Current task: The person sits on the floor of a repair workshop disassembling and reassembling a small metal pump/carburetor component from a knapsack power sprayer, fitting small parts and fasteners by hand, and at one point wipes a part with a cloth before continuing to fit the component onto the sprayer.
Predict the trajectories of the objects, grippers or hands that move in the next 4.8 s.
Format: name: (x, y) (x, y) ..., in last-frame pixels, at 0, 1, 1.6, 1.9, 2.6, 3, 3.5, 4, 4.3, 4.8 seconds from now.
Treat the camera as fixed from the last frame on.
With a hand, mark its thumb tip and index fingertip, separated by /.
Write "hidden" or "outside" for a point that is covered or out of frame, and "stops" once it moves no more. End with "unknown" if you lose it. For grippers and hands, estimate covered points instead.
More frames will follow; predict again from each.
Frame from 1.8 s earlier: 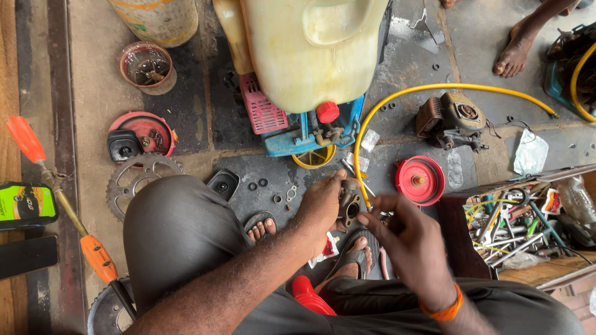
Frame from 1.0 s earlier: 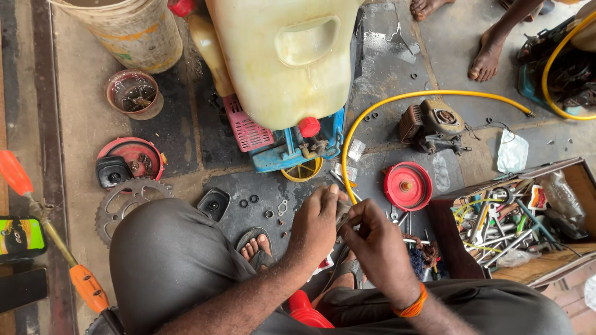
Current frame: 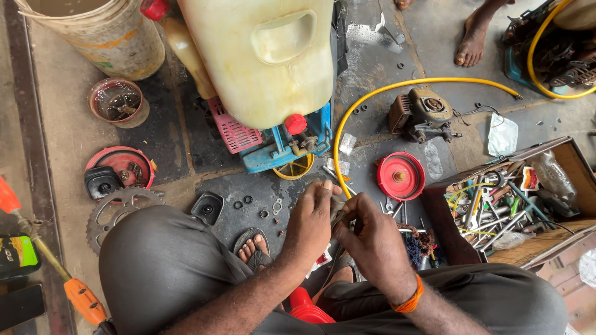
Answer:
metal pump body: (337, 212) (332, 214) (336, 216) (335, 214) (327, 207) (327, 205) (331, 206) (309, 188) (306, 184) (304, 180)
left hand: (327, 185)/(336, 194) (320, 188)/(337, 200) (329, 190)/(337, 199) (324, 188)/(340, 200) (312, 182)/(331, 193) (314, 182)/(333, 193) (316, 173)/(331, 185) (290, 163)/(310, 169) (285, 156)/(307, 162) (283, 150)/(303, 158)
right hand: (339, 226)/(347, 213) (332, 229)/(340, 217) (337, 235)/(346, 218) (354, 216)/(344, 206) (362, 213)/(351, 207) (334, 223)/(340, 216) (341, 220)/(346, 206) (341, 202)/(336, 195) (318, 222)/(321, 214) (317, 221)/(318, 212)

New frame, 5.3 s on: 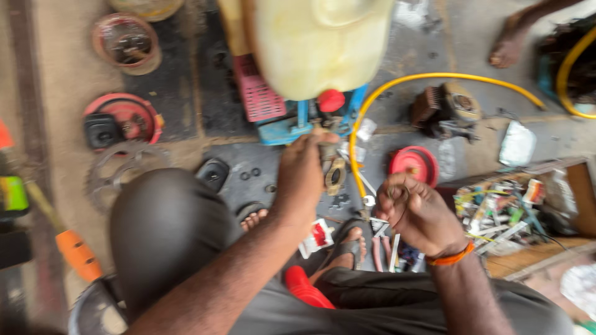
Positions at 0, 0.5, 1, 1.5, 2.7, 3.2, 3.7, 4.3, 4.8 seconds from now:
metal pump body: (332, 167) (340, 178) (341, 183) (347, 189) (285, 145) (300, 143) (336, 186) (357, 188) (368, 178)
dark sealing ring: hidden (373, 195) (353, 195) hidden hidden hidden hidden hidden hidden
small metal ring: (270, 188) (270, 188) (270, 188) (270, 188) hidden (305, 184) (353, 197) (363, 189) hidden
left hand: (316, 134)/(335, 140) (327, 146)/(345, 156) (331, 154)/(348, 165) (334, 160)/(352, 170) (263, 115)/(283, 114) (276, 108)/(300, 111) (319, 155)/(339, 164) (348, 143)/(356, 166) (387, 176)/(374, 178)
right hand: (418, 198)/(390, 183) (375, 216)/(379, 193) (346, 214)/(364, 191) (347, 203)/(376, 152) (255, 185)/(255, 181) (314, 176)/(302, 180) (368, 199)/(365, 186) (368, 191)/(371, 176) (392, 183)/(367, 183)

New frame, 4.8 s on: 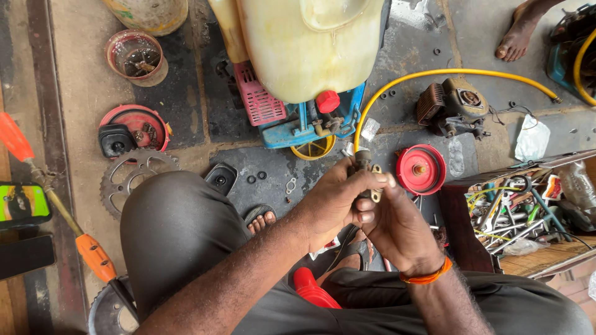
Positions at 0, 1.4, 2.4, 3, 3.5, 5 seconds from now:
metal pump body: (367, 177) (297, 137) (345, 173) (367, 186) (347, 188) (361, 184)
oval metal flange plate: (291, 185) hidden (355, 181) (343, 190) (333, 197) hidden
left hand: (383, 174)/(371, 177) (290, 114)/(294, 124) (357, 163)/(359, 164) (358, 169)/(361, 172) (347, 148)/(348, 163) (377, 176)/(363, 170)
right hand: (393, 181)/(368, 182) (306, 180)/(301, 173) (366, 191)/(367, 172) (347, 205)/(370, 170) (338, 225)/(361, 175) (366, 186)/(366, 168)

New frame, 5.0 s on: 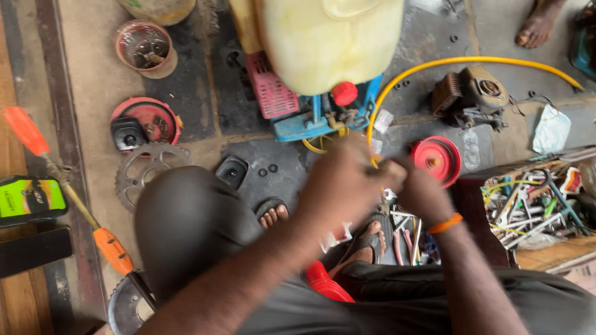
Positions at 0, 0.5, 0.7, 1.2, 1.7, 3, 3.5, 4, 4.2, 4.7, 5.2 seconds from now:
metal pump body: (384, 177) (364, 154) (356, 145) (335, 121) (329, 99) (246, 79) (273, 91) (325, 114) (329, 115) (328, 115) (343, 122)
oval metal flange plate: hidden hidden hidden hidden (337, 95) (251, 72) (279, 85) hidden hidden hidden hidden
brown and blue rag: hidden hidden (434, 227) (433, 224) (415, 215) (415, 215) (415, 215) hidden hidden hidden hidden
left hand: (400, 169)/(385, 163) outside outside (341, 97)/(341, 103) (322, 67)/(330, 94) (219, 43)/(247, 62) (255, 56)/(271, 81) (317, 76)/(329, 102) (317, 77)/(337, 98) (322, 82)/(339, 97) (343, 86)/(339, 110)
right hand: (382, 179)/(382, 161) (383, 196)/(398, 182) (428, 206)/(460, 201) (443, 221)/(449, 229) (339, 201)/(339, 188) (337, 180)/(338, 180) (315, 190)/(316, 183) (337, 123)/(348, 91) (331, 129)/(346, 91) (327, 141)/(347, 102) (358, 137)/(361, 108)

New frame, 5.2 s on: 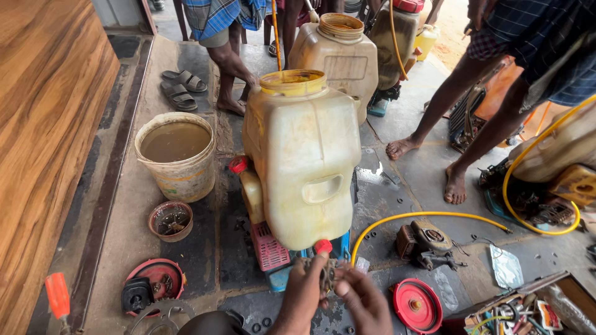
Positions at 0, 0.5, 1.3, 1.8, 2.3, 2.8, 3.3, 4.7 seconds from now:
metal pump body: (327, 278) (342, 293) (337, 290) (349, 279) (390, 243) (350, 290) (325, 291) (359, 309)
oval metal flange plate: hidden hidden hidden hidden hidden hidden (329, 284) (363, 303)
left hand: (323, 253)/(323, 269) (342, 270)/(347, 291) (328, 263)/(340, 283) (337, 260)/(346, 270) (314, 247)/(342, 243) (332, 261)/(355, 278) (296, 248)/(334, 273) (359, 273)/(364, 291)
right hand: (340, 289)/(339, 266) (351, 291)/(340, 285) (326, 310)/(343, 269) (340, 291)/(355, 259) (386, 269)/(401, 227) (339, 306)/(362, 274) (358, 293)/(348, 289) (382, 318)/(381, 299)

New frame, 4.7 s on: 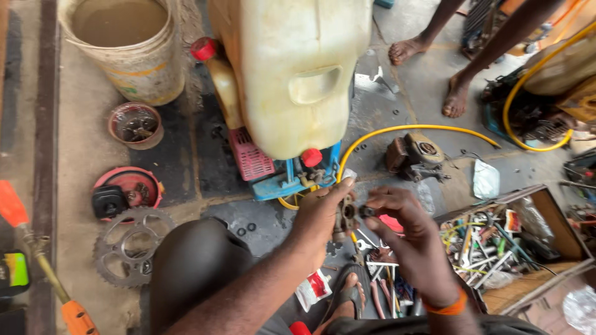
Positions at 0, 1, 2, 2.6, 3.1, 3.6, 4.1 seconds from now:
metal pump body: (345, 217) (337, 223) (346, 233) (348, 234) (347, 234) (353, 236) (316, 203)
oval metal flange plate: (349, 211) hidden (350, 232) (351, 232) (349, 233) (354, 236) hidden
small black rubber seal: (366, 212) (339, 223) (351, 232) (352, 232) (350, 233) (356, 236) (320, 202)
left hand: (348, 181)/(352, 199) (334, 191)/(337, 209) (345, 196)/(358, 221) (346, 197)/(359, 224) (342, 198)/(355, 224) (349, 196)/(358, 226) (290, 147)/(330, 181)
right hand: (370, 226)/(370, 207) (342, 236)/(344, 215) (358, 241)/(347, 212) (363, 240)/(351, 212) (361, 243)/(348, 213) (364, 238)/(349, 206) (358, 218)/(347, 216)

